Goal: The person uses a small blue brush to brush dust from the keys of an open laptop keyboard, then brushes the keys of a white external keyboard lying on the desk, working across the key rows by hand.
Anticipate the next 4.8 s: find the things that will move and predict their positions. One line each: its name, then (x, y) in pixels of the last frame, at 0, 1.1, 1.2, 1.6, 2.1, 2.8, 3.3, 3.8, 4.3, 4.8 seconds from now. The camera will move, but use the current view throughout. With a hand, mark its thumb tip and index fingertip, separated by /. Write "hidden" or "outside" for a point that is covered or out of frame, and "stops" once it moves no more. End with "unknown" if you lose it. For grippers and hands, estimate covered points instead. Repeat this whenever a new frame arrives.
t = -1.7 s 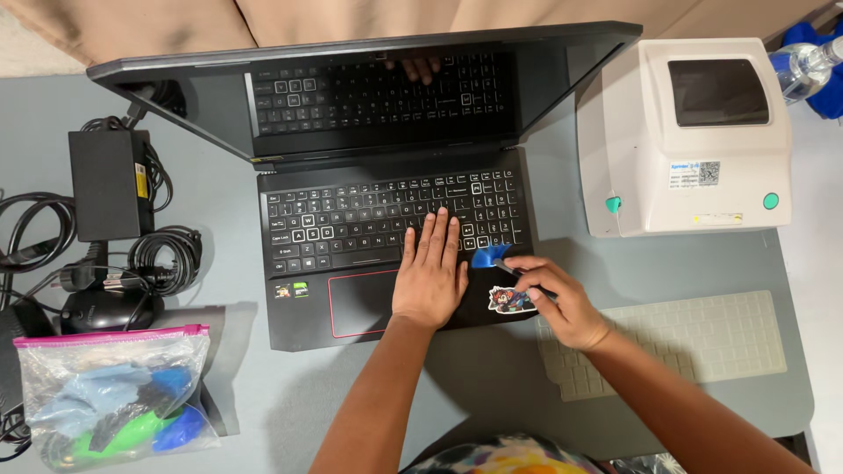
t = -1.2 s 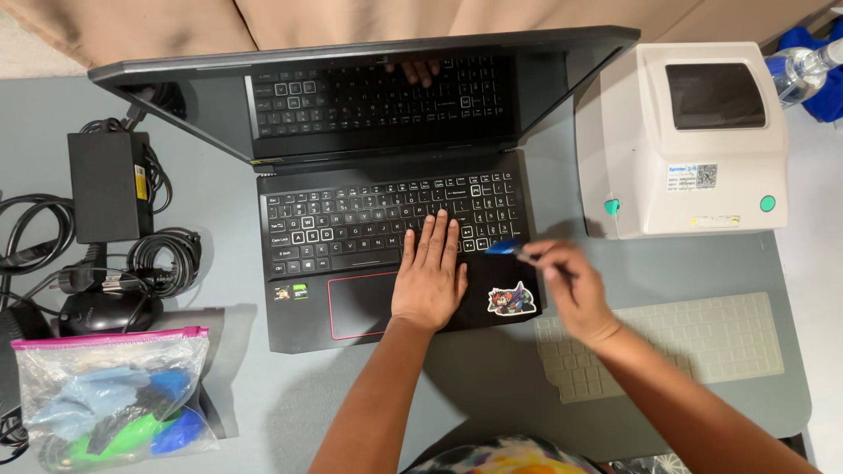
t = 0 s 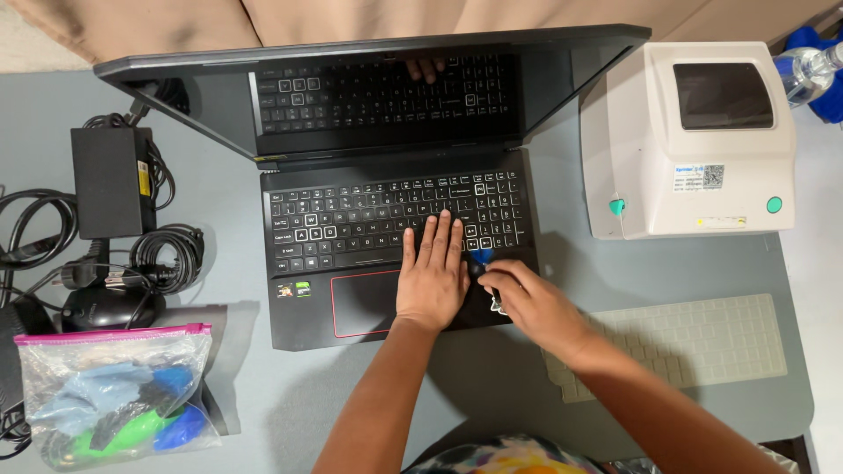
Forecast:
small blue fan brush with black handle: (489, 270) (524, 236) (520, 240) (518, 226) (513, 195) (513, 178) (507, 196) (514, 178) (522, 177) (514, 174)
right hand: (498, 297)/(487, 279) (528, 233)/(526, 228) (524, 236)/(521, 230) (522, 219)/(518, 218) (517, 194)/(514, 193) (516, 174)/(513, 174) (513, 180)/(509, 185) (523, 163)/(518, 176) (532, 164)/(525, 175) (522, 160)/(515, 172)

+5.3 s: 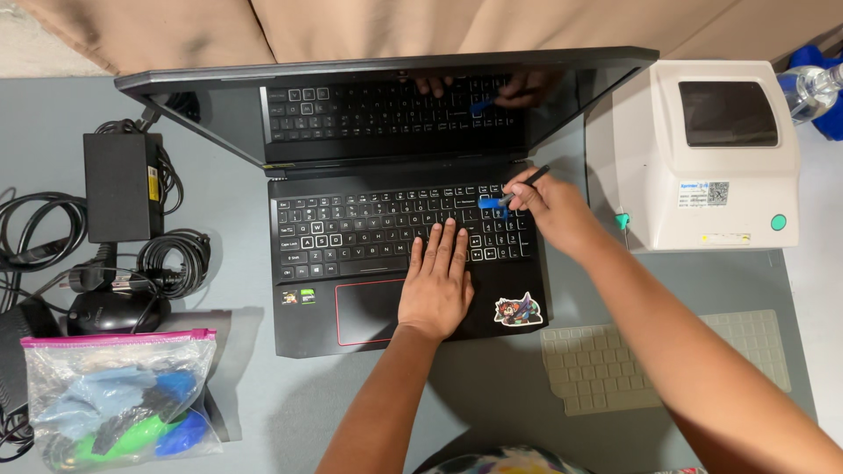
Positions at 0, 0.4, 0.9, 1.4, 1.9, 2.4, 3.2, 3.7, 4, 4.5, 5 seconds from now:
small blue fan brush with black handle: (512, 195) (515, 192) (515, 194) (510, 205) (510, 228) (518, 220) (532, 243) (509, 182) (501, 171) (518, 166) (530, 159)
right hand: (514, 183)/(510, 186) (515, 179)/(510, 186) (519, 185)/(513, 191) (513, 194)/(507, 200) (514, 208)/(509, 218) (520, 209)/(517, 219) (535, 226)/(526, 243) (516, 181)/(506, 179) (499, 169)/(493, 167) (519, 162)/(512, 162) (538, 160)/(525, 157)

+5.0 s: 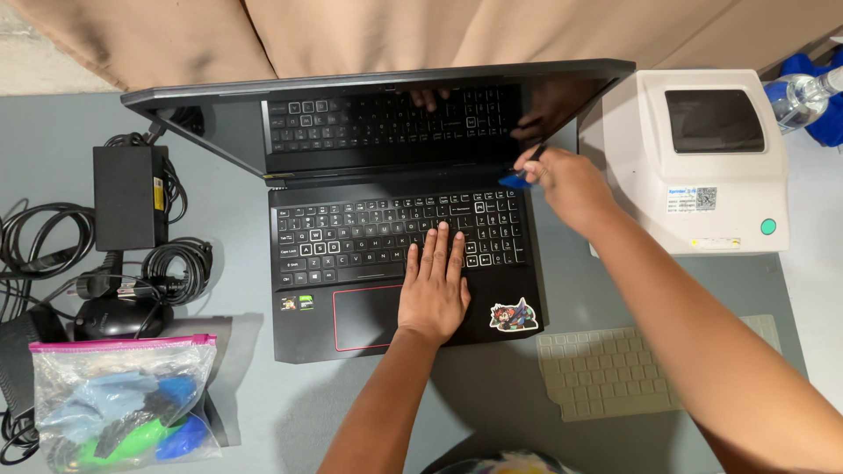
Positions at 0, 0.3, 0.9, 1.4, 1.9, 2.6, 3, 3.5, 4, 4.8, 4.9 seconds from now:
small blue fan brush with black handle: (526, 169) (529, 175) (522, 187) (529, 188) (535, 185) (534, 190) (519, 193) (525, 186) (478, 187) stops
left hand: (463, 279)/(457, 233) (464, 279)/(455, 234) (482, 274)/(454, 226) (484, 275)/(453, 226) unknown
right hand: (533, 170)/(521, 166) (531, 169)/(524, 172) (527, 180)/(522, 181) (535, 179)/(526, 184) (542, 175)/(535, 182) (541, 178)/(532, 185) (527, 183)/(519, 186) (532, 180)/(522, 183) (471, 183)/(477, 181) stops

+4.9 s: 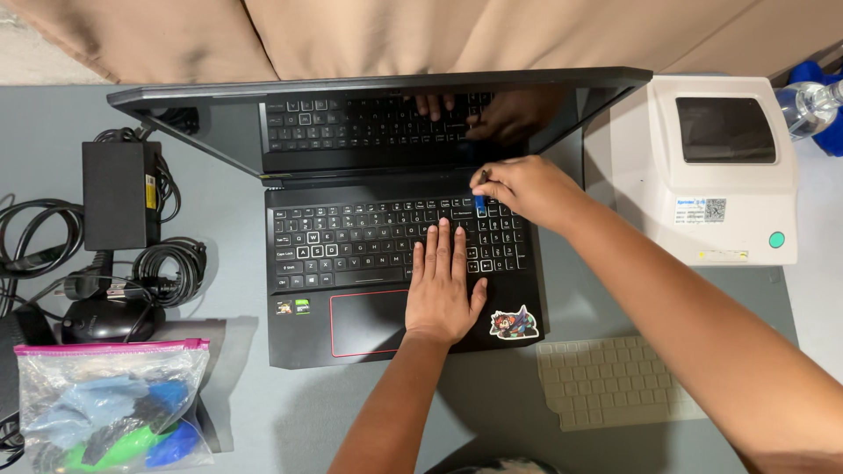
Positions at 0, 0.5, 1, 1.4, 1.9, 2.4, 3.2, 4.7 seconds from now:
small blue fan brush with black handle: (481, 188) (485, 204) (489, 199) (492, 220) (488, 219) (484, 219) (449, 209) (462, 203)
right hand: (476, 191)/(478, 188) (480, 198)/(484, 193) (484, 203)/(485, 197) (488, 218)/(490, 214) (481, 209)/(491, 206) (479, 216)/(501, 216) (526, 226)/(527, 209) (527, 219)/(519, 202)

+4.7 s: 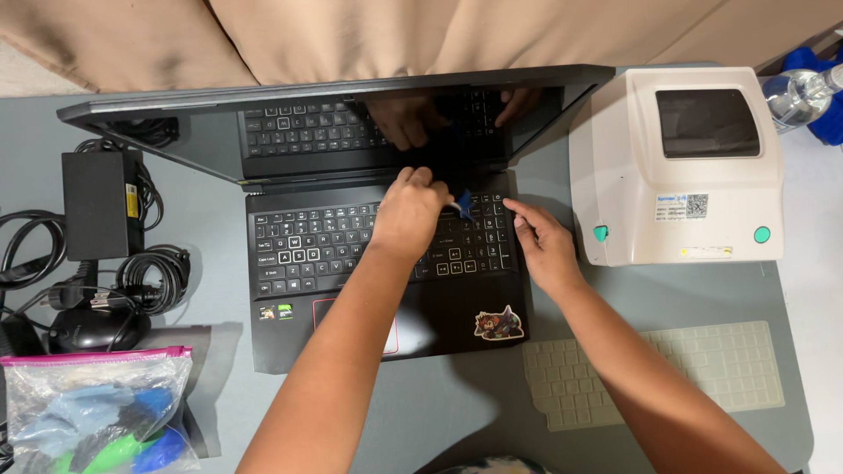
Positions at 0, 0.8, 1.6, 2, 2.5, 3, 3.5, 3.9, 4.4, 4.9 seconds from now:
small blue fan brush with black handle: (448, 203) (455, 217) (459, 248) (477, 240) (515, 183) (507, 207) (506, 239) (512, 251) (512, 269) (492, 287)
left hand: (444, 201)/(440, 199) (446, 217)/(449, 213) (454, 243)/(451, 242) (473, 244)/(467, 228) (457, 288)/(447, 200) (457, 295)/(450, 199) (456, 294)/(448, 200) (460, 291)/(442, 203) (462, 285)/(439, 231) (455, 282)/(439, 241)
right hand: (515, 218)/(506, 201) (514, 219)/(505, 200) (513, 220)/(505, 200) (481, 263)/(486, 242) (522, 178)/(511, 180) (515, 200)/(507, 201) (511, 236)/(503, 237) (518, 247)/(508, 248) (520, 286)/(510, 271) (503, 310)/(492, 297)

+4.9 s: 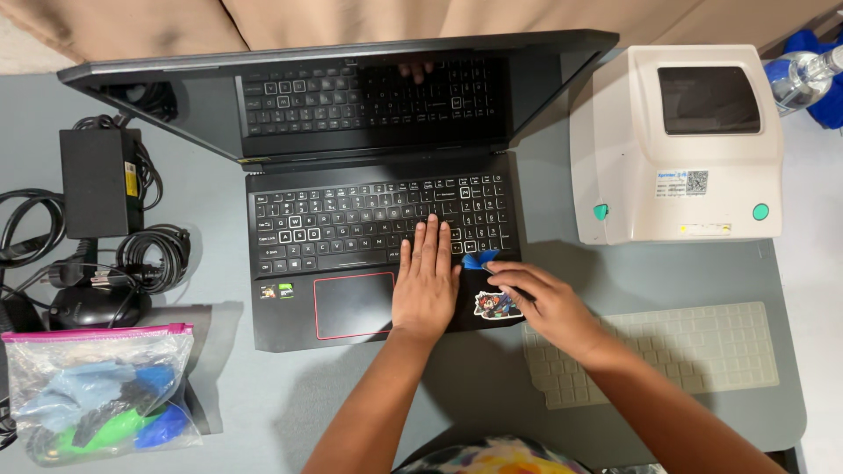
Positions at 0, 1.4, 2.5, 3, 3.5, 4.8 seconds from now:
small blue fan brush with black handle: (495, 269) (471, 230) (512, 254) (518, 256) (517, 251) (533, 256)
right hand: (506, 292)/(495, 279) (462, 223)/(471, 217) (527, 281)/(509, 269) (533, 264)/(522, 261) (534, 251)/(524, 250) (547, 259)/(541, 253)

